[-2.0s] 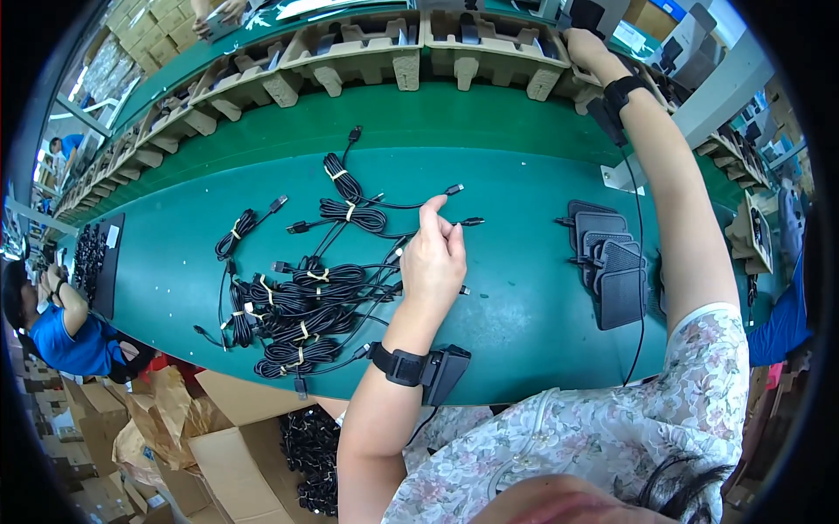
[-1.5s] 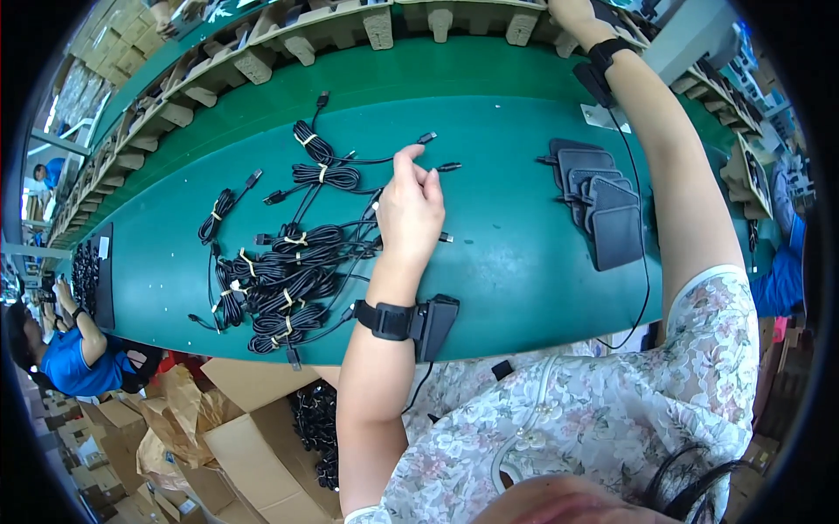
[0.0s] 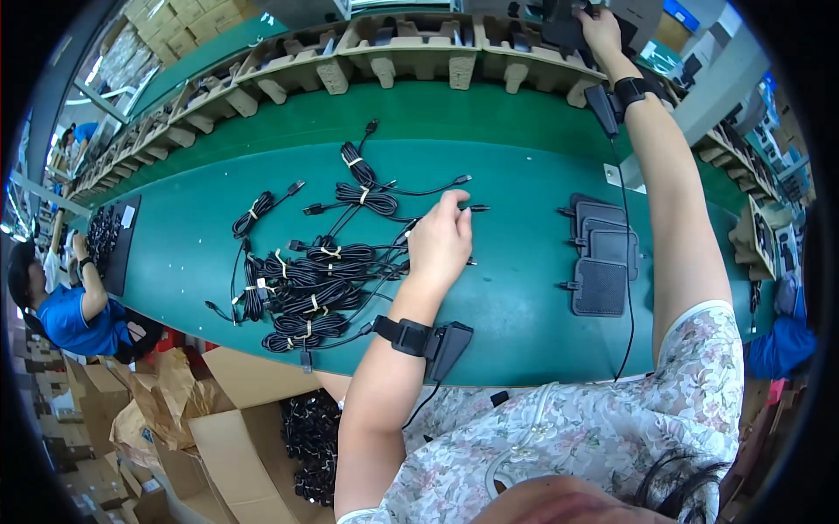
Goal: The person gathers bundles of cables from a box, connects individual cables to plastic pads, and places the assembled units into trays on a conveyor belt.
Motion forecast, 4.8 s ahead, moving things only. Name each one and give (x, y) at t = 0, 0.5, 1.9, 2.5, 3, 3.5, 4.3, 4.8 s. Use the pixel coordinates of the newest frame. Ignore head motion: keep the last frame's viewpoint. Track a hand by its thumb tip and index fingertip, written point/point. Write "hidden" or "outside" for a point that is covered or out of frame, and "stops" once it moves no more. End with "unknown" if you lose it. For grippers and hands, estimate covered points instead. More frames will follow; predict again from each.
black plastic pad: (566, 24) (562, 42) (562, 42) (562, 42) (562, 42) (562, 42) hidden hidden
bundled black cable: (357, 164) (357, 164) (495, 123) hidden hidden hidden hidden hidden
left hand: (462, 214)/(458, 201) (467, 209)/(460, 201) (469, 204)/(462, 184) (477, 218)/(466, 193) (481, 220)/(473, 196) (483, 219)/(477, 198) (465, 204)/(465, 190) (458, 208)/(459, 194)
right hand: (570, 11)/(577, 9) (412, 100)/(419, 91) (510, 130)/(489, 110) (546, 18)/(542, 14) (528, 29)/(531, 30) (542, 37)/(546, 39) (569, 87)/(560, 64) (607, 280)/(609, 218)

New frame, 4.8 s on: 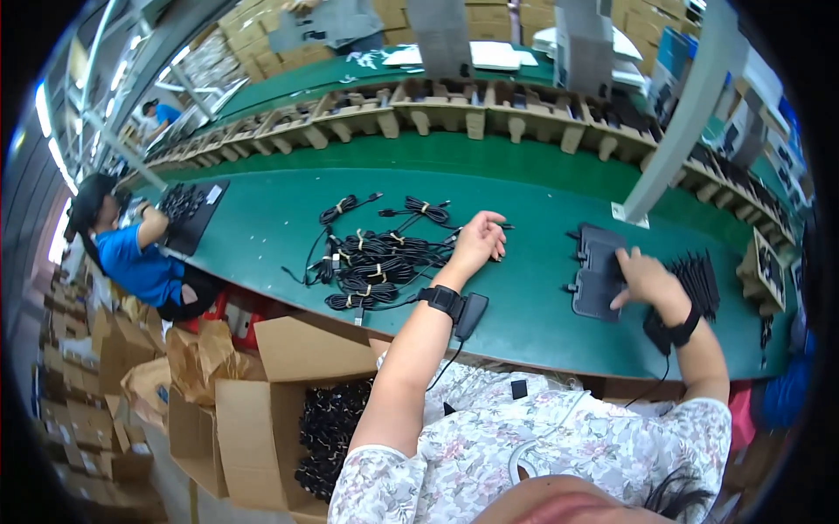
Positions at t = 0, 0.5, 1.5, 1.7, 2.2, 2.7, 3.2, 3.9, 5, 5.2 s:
black plastic pad: (596, 295) (576, 284) (484, 154) (570, 78) (568, 94) (550, 101) (550, 101) (550, 101) hidden hidden
bundled black cable: (426, 210) (426, 210) (426, 210) (426, 210) (426, 210) (416, 201) (422, 186) (496, 178) (481, 236) (484, 234)
left hand: (499, 230)/(502, 221) (564, 277)/(559, 245) (479, 214)/(487, 215) (442, 250)/(437, 237) (435, 260)/(428, 252) (441, 255)/(438, 251) (413, 214)/(395, 198) (484, 235)/(493, 241) stops
right hand: (618, 307)/(623, 253) (595, 262)/(598, 248) (511, 175)/(503, 159) (577, 92)/(585, 92) (584, 97)/(597, 93) (420, 210)/(423, 194) (433, 195)/(426, 181) (485, 177)/(474, 154) (496, 242)/(483, 221) (501, 242)/(488, 217)

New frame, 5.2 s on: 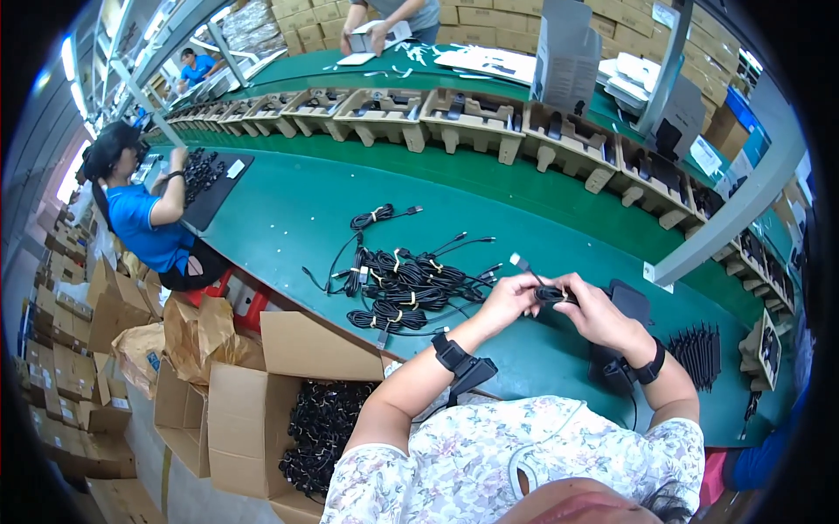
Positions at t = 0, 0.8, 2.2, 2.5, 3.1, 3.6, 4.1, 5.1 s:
black plastic pad: (613, 369) (613, 369) (597, 356) (595, 352) (641, 139) hidden hidden (637, 158)
bundled black cable: (551, 293) (640, 145) hidden hidden hidden hidden hidden hidden
bundled black cable: hidden (454, 273) (454, 273) (454, 273) (454, 273) (454, 273) (453, 244) (604, 171)
left hand: (546, 291)/(552, 289) (506, 268)/(509, 256) (502, 260)/(504, 252) (503, 262)/(507, 255) (510, 262)/(514, 257) (516, 258)/(520, 252) (532, 271)/(535, 248) (509, 263)/(511, 249)
right hand: (561, 302)/(557, 274) (648, 147)/(650, 143) (605, 360)/(607, 321) (597, 356)/(603, 323) (653, 132)/(662, 136) (540, 146)/(541, 138) (465, 251)/(464, 232) (597, 175)/(600, 163)

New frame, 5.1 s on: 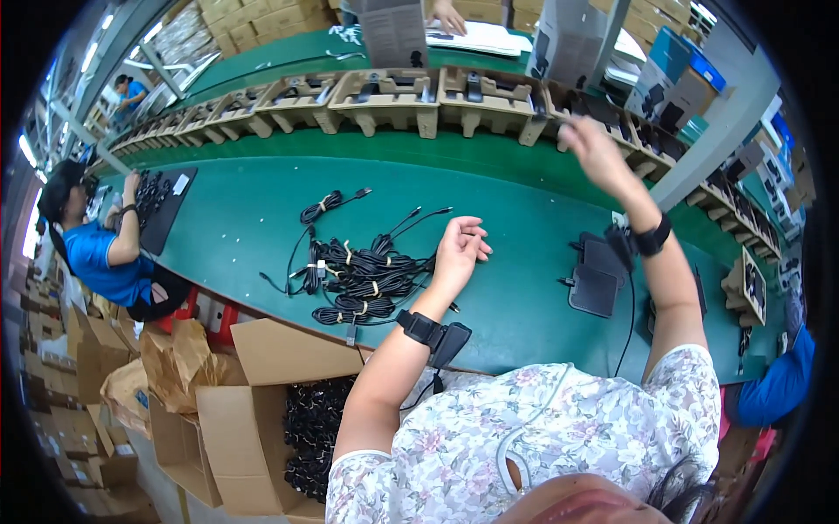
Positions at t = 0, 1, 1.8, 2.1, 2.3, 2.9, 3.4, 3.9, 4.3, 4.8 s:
black plastic pad: (593, 291) (593, 291) (593, 291) (593, 291) (593, 291) (550, 287) (509, 233) (572, 82) (561, 98) hidden
bundled black cable: hidden hidden hidden hidden hidden hidden (377, 246) (377, 246) (377, 246) (397, 235)
left hand: (478, 239)/(478, 224) (478, 244)/(480, 229) (473, 234)/(476, 222) (469, 229)/(471, 220) (469, 235)/(473, 227) (508, 254)/(505, 239) (491, 236)/(501, 247) (487, 233)/(495, 242) (491, 235)/(487, 241) (508, 248)/(509, 233)
right hand: (564, 133)/(565, 120) (570, 96)/(572, 97) (571, 97)/(570, 94) (587, 142)/(584, 121) (602, 227)/(602, 188) (548, 300)/(554, 264) (509, 223)/(504, 206) (585, 93)/(588, 97) (571, 97)/(582, 92) (374, 273)/(368, 247)

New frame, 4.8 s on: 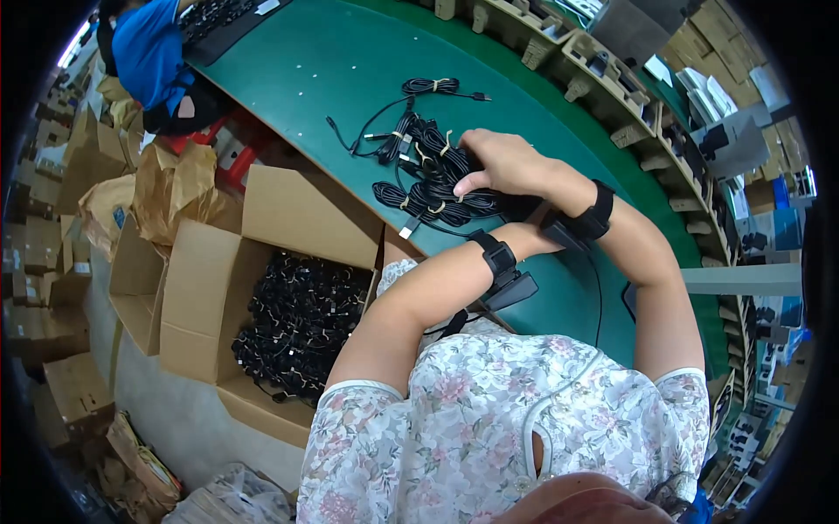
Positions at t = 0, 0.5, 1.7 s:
bundled black cable: (455, 157) (509, 132) (682, 148)
bundled black cable: (495, 155) (513, 157) (543, 146)
left hand: (585, 233)/(590, 220) (589, 225)/(592, 208) (572, 197)/(578, 175)
right hand: (459, 178)/(464, 150) (521, 142)/(518, 127) (690, 140)/(689, 142)

